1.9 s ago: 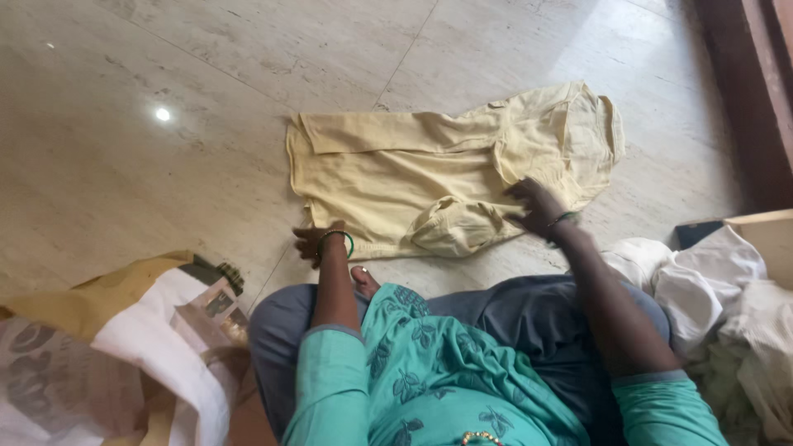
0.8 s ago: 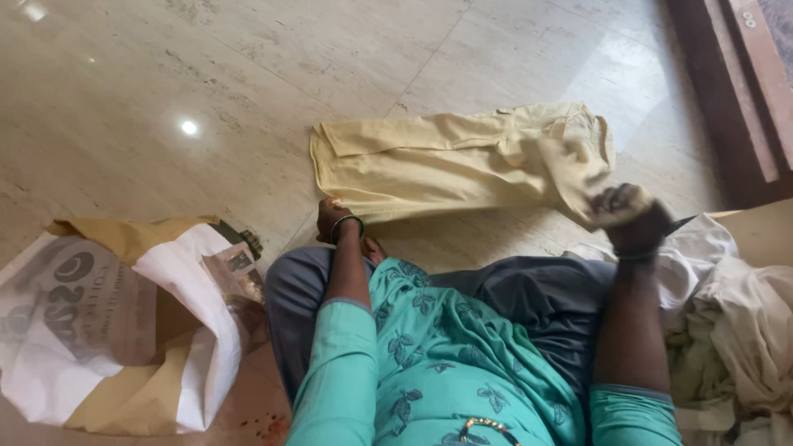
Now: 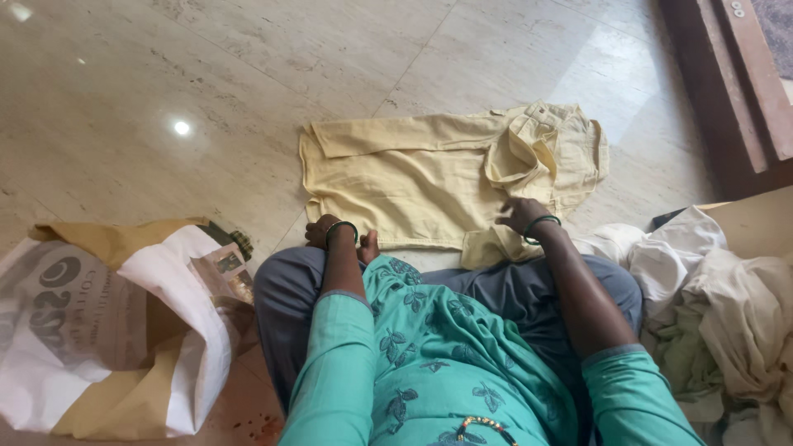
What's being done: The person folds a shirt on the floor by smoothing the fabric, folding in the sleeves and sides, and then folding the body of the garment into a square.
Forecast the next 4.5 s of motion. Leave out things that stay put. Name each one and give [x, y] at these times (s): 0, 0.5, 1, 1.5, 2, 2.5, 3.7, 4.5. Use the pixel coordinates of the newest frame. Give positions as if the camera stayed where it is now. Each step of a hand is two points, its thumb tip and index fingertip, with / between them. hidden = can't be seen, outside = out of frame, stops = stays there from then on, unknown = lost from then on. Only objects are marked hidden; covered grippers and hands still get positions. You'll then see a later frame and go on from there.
left hand: [342, 230]/[328, 230] [348, 214]/[336, 213] [326, 219]/[308, 219] [327, 199]/[312, 184] [368, 208]/[351, 159] [431, 220]/[433, 170] [350, 137]/[331, 134] [333, 178]/[323, 168]
right hand: [498, 227]/[504, 213] [505, 226]/[514, 187] [499, 219]/[500, 189] [474, 251]/[474, 253] [515, 193]/[543, 170] [504, 161]/[516, 143] [558, 135]/[568, 133] [648, 177]/[642, 179]

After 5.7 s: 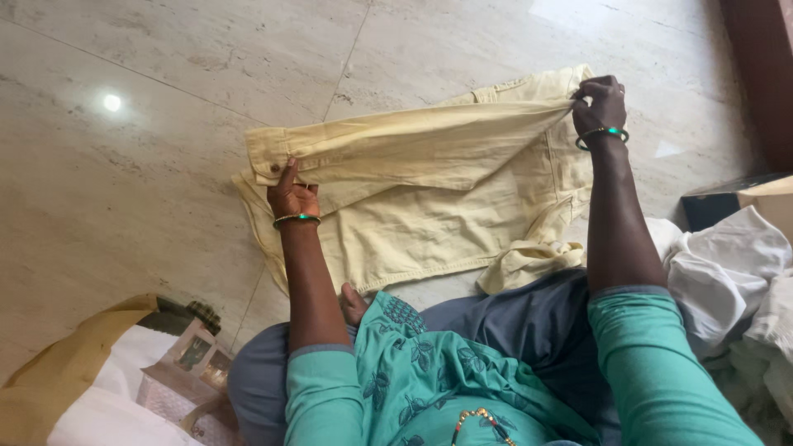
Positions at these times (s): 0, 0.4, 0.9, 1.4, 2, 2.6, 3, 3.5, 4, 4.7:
pale yellow long-sleeved shirt: [421, 186] [426, 186] [421, 192] [413, 188] [417, 183] [458, 228] stops
left hand: [293, 162]/[282, 156] [291, 176]/[267, 177] [287, 174]/[264, 162] [280, 174]/[256, 162] [337, 174]/[306, 155] [323, 210]/[301, 187] [358, 283]/[340, 258] [359, 281]/[332, 249] [363, 279]/[339, 248] [352, 278]/[344, 274]
right hand: [579, 101]/[576, 94] [552, 109]/[577, 79] [553, 98]/[582, 77] [459, 120]/[477, 84] [494, 108]/[518, 73] [504, 185]/[514, 146] [524, 252]/[531, 212] [525, 265]/[532, 218] [525, 269]/[527, 221] [521, 288]/[513, 235]

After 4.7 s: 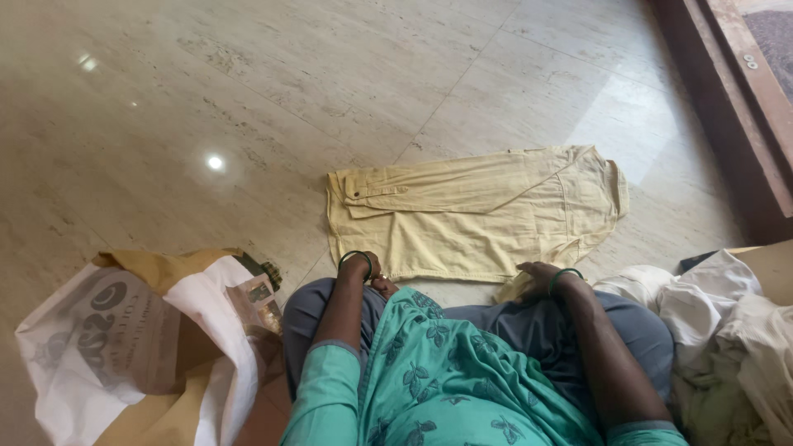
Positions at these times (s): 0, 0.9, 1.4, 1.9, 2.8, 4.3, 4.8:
pale yellow long-sleeved shirt: [475, 216] [475, 216] [475, 216] [468, 207] [468, 175] [457, 159] [459, 166]
left hand: [379, 275]/[373, 273] [367, 221]/[329, 201] [388, 265]/[366, 230] [376, 282]/[364, 274] [343, 196]/[341, 194] [359, 204]/[334, 182] [334, 199]/[327, 201]
right hand: [519, 300]/[517, 260] [559, 218]/[580, 204] [560, 246]/[584, 225] [547, 283]/[556, 273] [674, 105]/[669, 104] [533, 136]/[530, 127] [508, 204]/[532, 183]

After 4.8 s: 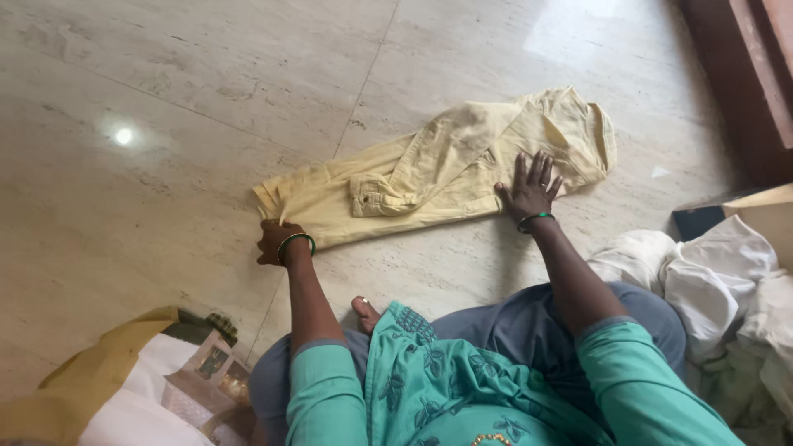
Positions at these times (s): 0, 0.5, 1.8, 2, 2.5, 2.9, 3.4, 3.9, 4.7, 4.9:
pale yellow long-sleeved shirt: [436, 170] [438, 171] [443, 173] [441, 171] [437, 178] [455, 165] [453, 169] [446, 163] [457, 179] [453, 168]
left hand: [286, 222]/[277, 226] [331, 199]/[304, 179] [306, 215]/[288, 206] [297, 224]/[278, 214] [290, 210]/[261, 202] [523, 412]/[518, 374] outside outside [363, 228]/[356, 218] [374, 230]/[348, 206]
right hand: [497, 184]/[522, 153] [497, 184]/[521, 153] [550, 151]/[546, 161] [542, 158]/[543, 163] [551, 156]/[547, 165] [539, 160]/[557, 158] [577, 172]/[570, 173] [559, 173]/[553, 173] [539, 181]/[547, 174] [501, 192]/[517, 161]

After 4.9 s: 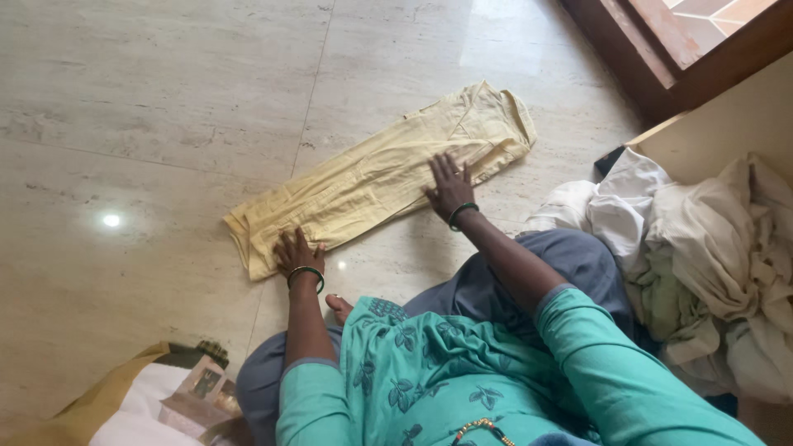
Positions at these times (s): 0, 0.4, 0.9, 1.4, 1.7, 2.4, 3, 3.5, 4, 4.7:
left hand: [323, 245]/[296, 227] [327, 254]/[294, 231] [326, 256]/[291, 230] [326, 256]/[291, 229] [326, 257]/[290, 228] [279, 234]/[243, 226] [277, 243]/[252, 222] [277, 251]/[256, 237] [261, 258]/[241, 254] [255, 232]/[242, 235]
right hand: [424, 188]/[431, 159] [401, 203]/[397, 174] [458, 157]/[472, 131] [461, 148]/[456, 143] [459, 140]/[451, 137] [403, 184]/[409, 153] [406, 185]/[412, 154] [438, 153]/[443, 137] [453, 146]/[456, 138] [461, 136]/[466, 123]

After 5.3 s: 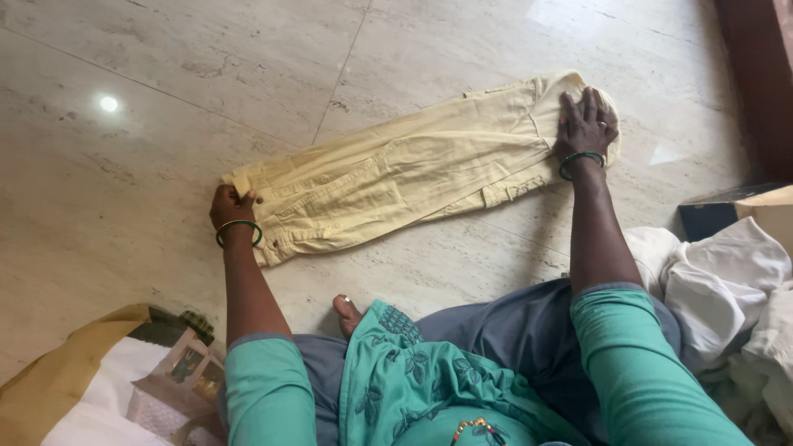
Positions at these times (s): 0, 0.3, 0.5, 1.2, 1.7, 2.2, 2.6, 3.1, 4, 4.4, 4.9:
pale yellow long-sleeved shirt: [421, 171] [423, 169] [427, 168] [420, 170] [423, 172] [424, 171] [423, 174] [422, 175] [434, 184] stops
left hand: [255, 192]/[241, 197] [256, 180]/[235, 177] [325, 181]/[305, 161] [334, 188]/[310, 163] [336, 188]/[315, 161] [338, 186]/[319, 159] [339, 188]/[318, 160] [397, 174]/[379, 144] [297, 200]/[252, 185] [287, 210]/[265, 230] [298, 201]/[269, 180]
right hand: [563, 123]/[564, 96] [567, 112]/[567, 87] [469, 125]/[471, 90] [564, 89]/[572, 86] [574, 98]/[576, 107] [441, 135]/[454, 98] [496, 123]/[524, 89] [506, 126]/[538, 93] [509, 134]/[542, 103] stops

